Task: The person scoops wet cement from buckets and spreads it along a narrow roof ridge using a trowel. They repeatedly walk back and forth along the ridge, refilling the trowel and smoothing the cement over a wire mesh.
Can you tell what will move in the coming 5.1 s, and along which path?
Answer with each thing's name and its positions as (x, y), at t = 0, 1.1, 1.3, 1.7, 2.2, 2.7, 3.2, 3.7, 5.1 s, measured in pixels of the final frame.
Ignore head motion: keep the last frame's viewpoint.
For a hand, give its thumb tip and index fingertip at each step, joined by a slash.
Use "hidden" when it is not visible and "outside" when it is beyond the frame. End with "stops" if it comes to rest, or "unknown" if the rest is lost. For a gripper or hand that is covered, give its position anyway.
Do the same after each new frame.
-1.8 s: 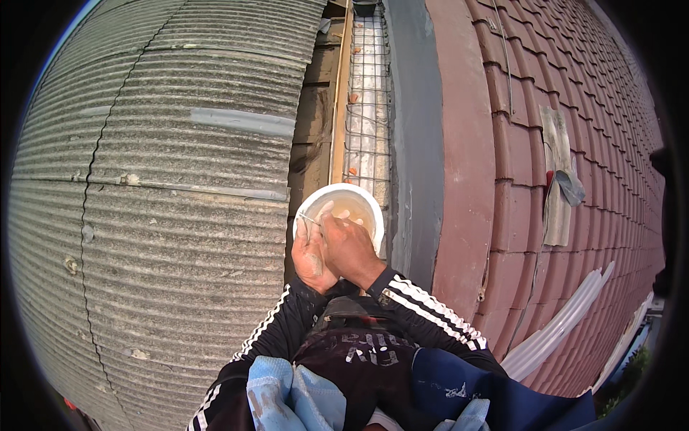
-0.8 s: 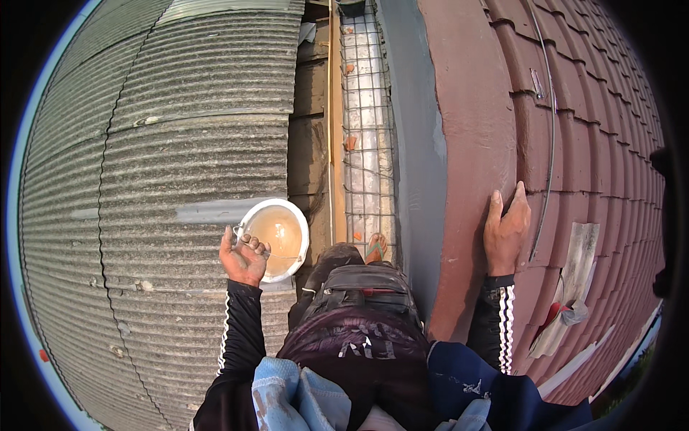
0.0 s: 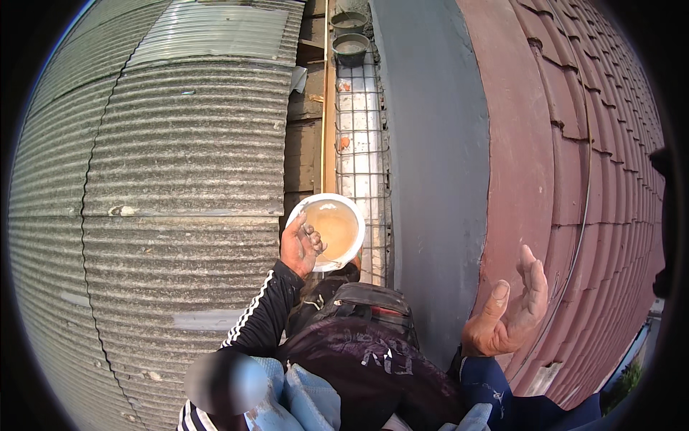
white water bucket: (327, 231) (342, 53) (346, 44) (350, 32) (349, 26) (347, 34) (333, 45) (320, 50) (338, 11)
black bucket with blue handle: (351, 48) (351, 48) (351, 48) (351, 48) (351, 48) (351, 48) (351, 52) (349, 39) (349, 35)
left hand: (298, 214)/(306, 229) (345, 54)/(348, 57) (349, 44)/(353, 48) (349, 33)/(351, 36) (349, 26)/(350, 29) (343, 32)/(345, 36) (323, 39)/(327, 43) (304, 45)/(311, 48) (331, 11)/(334, 14)
right hand: (499, 282)/(521, 258) (354, 91)/(352, 92) (359, 79)/(359, 82) (368, 54)/(366, 53) (369, 35)/(368, 40) (361, 46)/(365, 44) (338, 61)/(340, 58) (342, 42)/(348, 44) (341, 33)/(340, 35)

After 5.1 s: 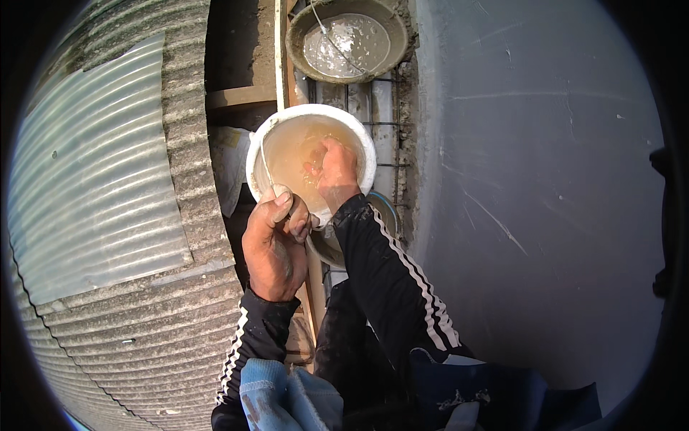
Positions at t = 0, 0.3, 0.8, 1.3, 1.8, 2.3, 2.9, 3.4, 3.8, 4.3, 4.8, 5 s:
white water bucket: (310, 164) (330, 141) (347, 134) (348, 139) (351, 149) (364, 159) (379, 165) (385, 172) (381, 175) (386, 190) (322, 244) (262, 312)
left hand: (275, 196)/(292, 205) (326, 151)/(332, 159) (340, 153)/(345, 160) (331, 161)/(334, 170) (332, 170)/(337, 175) (328, 180)/(334, 182) (328, 192)/(337, 192) (317, 194)/(330, 193) (323, 210)/(327, 214) (310, 213)/(321, 216) (268, 309)/(277, 300) (263, 378)/(267, 368)
right hand: (325, 136)/(320, 139) (402, 100)/(390, 92) (362, 144)/(354, 140) (374, 147)/(365, 147) (420, 156)/(411, 146) (378, 152)/(368, 150) (356, 155)/(345, 152) (433, 194)/(414, 185) (362, 180)/(358, 167) (421, 193)/(405, 200) (418, 199)/(419, 190) (414, 192)/(417, 190)

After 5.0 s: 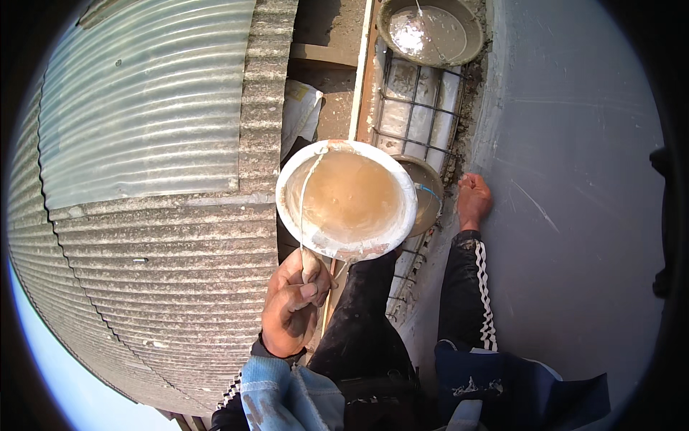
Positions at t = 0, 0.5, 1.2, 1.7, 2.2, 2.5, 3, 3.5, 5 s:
white water bucket: (346, 199) (280, 319) (310, 369) (351, 365) (355, 349) (357, 345) (340, 335) hidden hidden
black bucket with blue handle: (415, 196) (415, 196) (415, 196) (415, 196) (415, 196) (415, 196) (415, 196) (415, 196) (401, 186)
left hand: (307, 286)/(309, 282) (264, 357)/(268, 364) (319, 378)/(324, 378) (365, 371)/(368, 370) (372, 353)/(374, 350) (374, 343)/(375, 341) (322, 315)/(322, 310) (325, 244)/(326, 238) (420, 213)/(418, 196)
right hand: (463, 176)/(466, 176) (469, 187)/(473, 189) (535, 213)/(541, 199) (568, 305)/(579, 283) (557, 400)/(577, 379) outside/(497, 420) (437, 297)/(448, 281) (452, 154)/(453, 154) (431, 89)/(447, 81)

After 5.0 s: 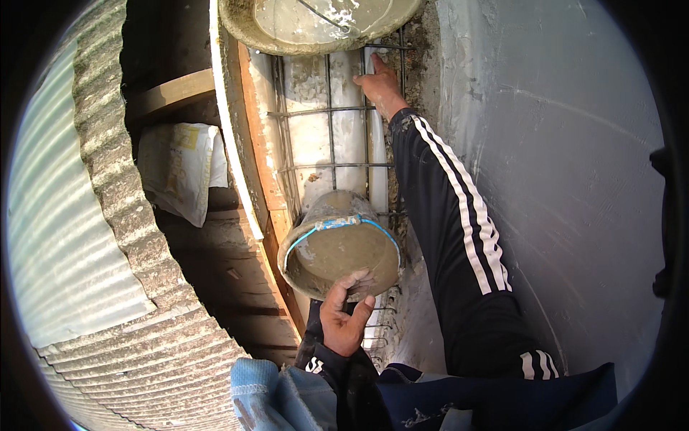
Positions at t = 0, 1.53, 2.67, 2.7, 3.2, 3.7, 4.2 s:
black bucket with blue handle: (339, 248) (339, 250) (337, 262) (337, 262) (338, 281) (349, 237) (367, 195)
left hand: (371, 298)/(363, 273) (384, 309)/(374, 274) (269, 285)/(283, 274) (266, 283)/(280, 270) (270, 234)/(282, 244) (292, 264)/(309, 257) (348, 255)/(363, 240)
right hand: (353, 78)/(376, 58) (373, 157)/(370, 156) (311, 267)/(322, 251) (318, 252)/(332, 236) (372, 305)/(348, 327) (332, 293)/(351, 297) (375, 227)/(377, 218)

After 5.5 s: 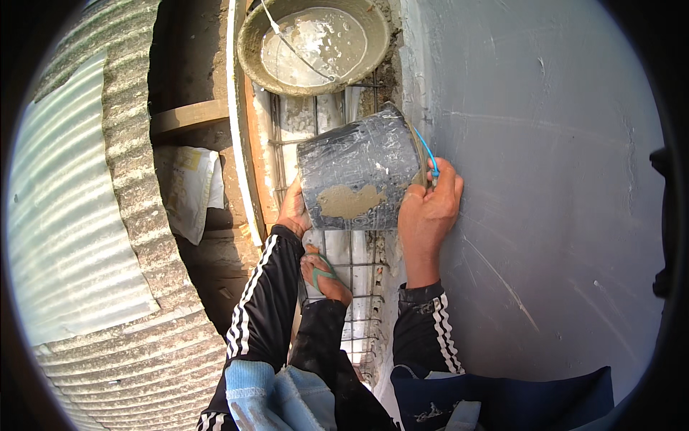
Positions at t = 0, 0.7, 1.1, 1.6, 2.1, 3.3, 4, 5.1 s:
black bucket with blue handle: (362, 172) (363, 191) (363, 211) (352, 191) (329, 173) (322, 197) (240, 358) (298, 405)
left hand: (303, 170)/(320, 170) (300, 173)/(306, 164) (303, 190)/(310, 183) (290, 182)/(295, 178) (270, 188)/(272, 183) (256, 225)/(261, 214) (222, 408)/(236, 407) (299, 426)/(303, 427)
right hand: (426, 190)/(435, 161) (411, 231)/(432, 212) (409, 249)/(427, 231) (415, 211)/(429, 191) (405, 168)/(413, 147) (395, 184)/(402, 162) outside/(245, 410) (416, 274)/(422, 258)

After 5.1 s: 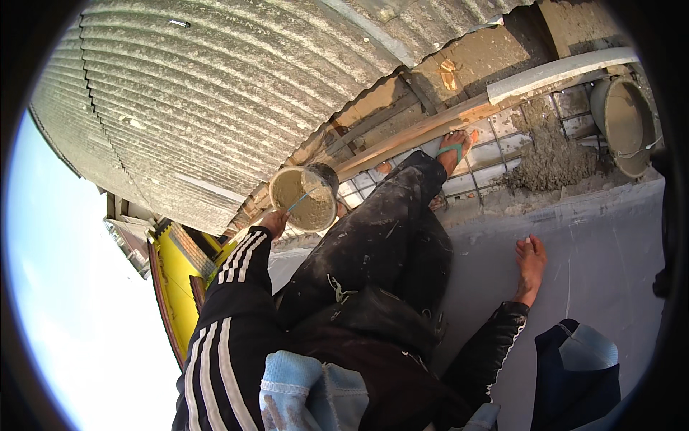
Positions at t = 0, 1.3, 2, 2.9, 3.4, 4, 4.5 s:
black bucket with blue handle: (306, 196) (317, 186) (318, 165) hidden hidden hidden hidden
pale grey cement bucket with wire handle: (622, 122) (622, 122) (622, 122) (578, 145) (580, 123) (630, 134) (626, 135)
left hand: (289, 213)/(287, 216) (276, 213)/(278, 211) (300, 177)/(288, 156) (572, 104)/(583, 119) (565, 96)/(571, 108) unknown
right hand: (529, 238)/(530, 235) (550, 230)/(552, 226) (631, 192)/(637, 202) unknown

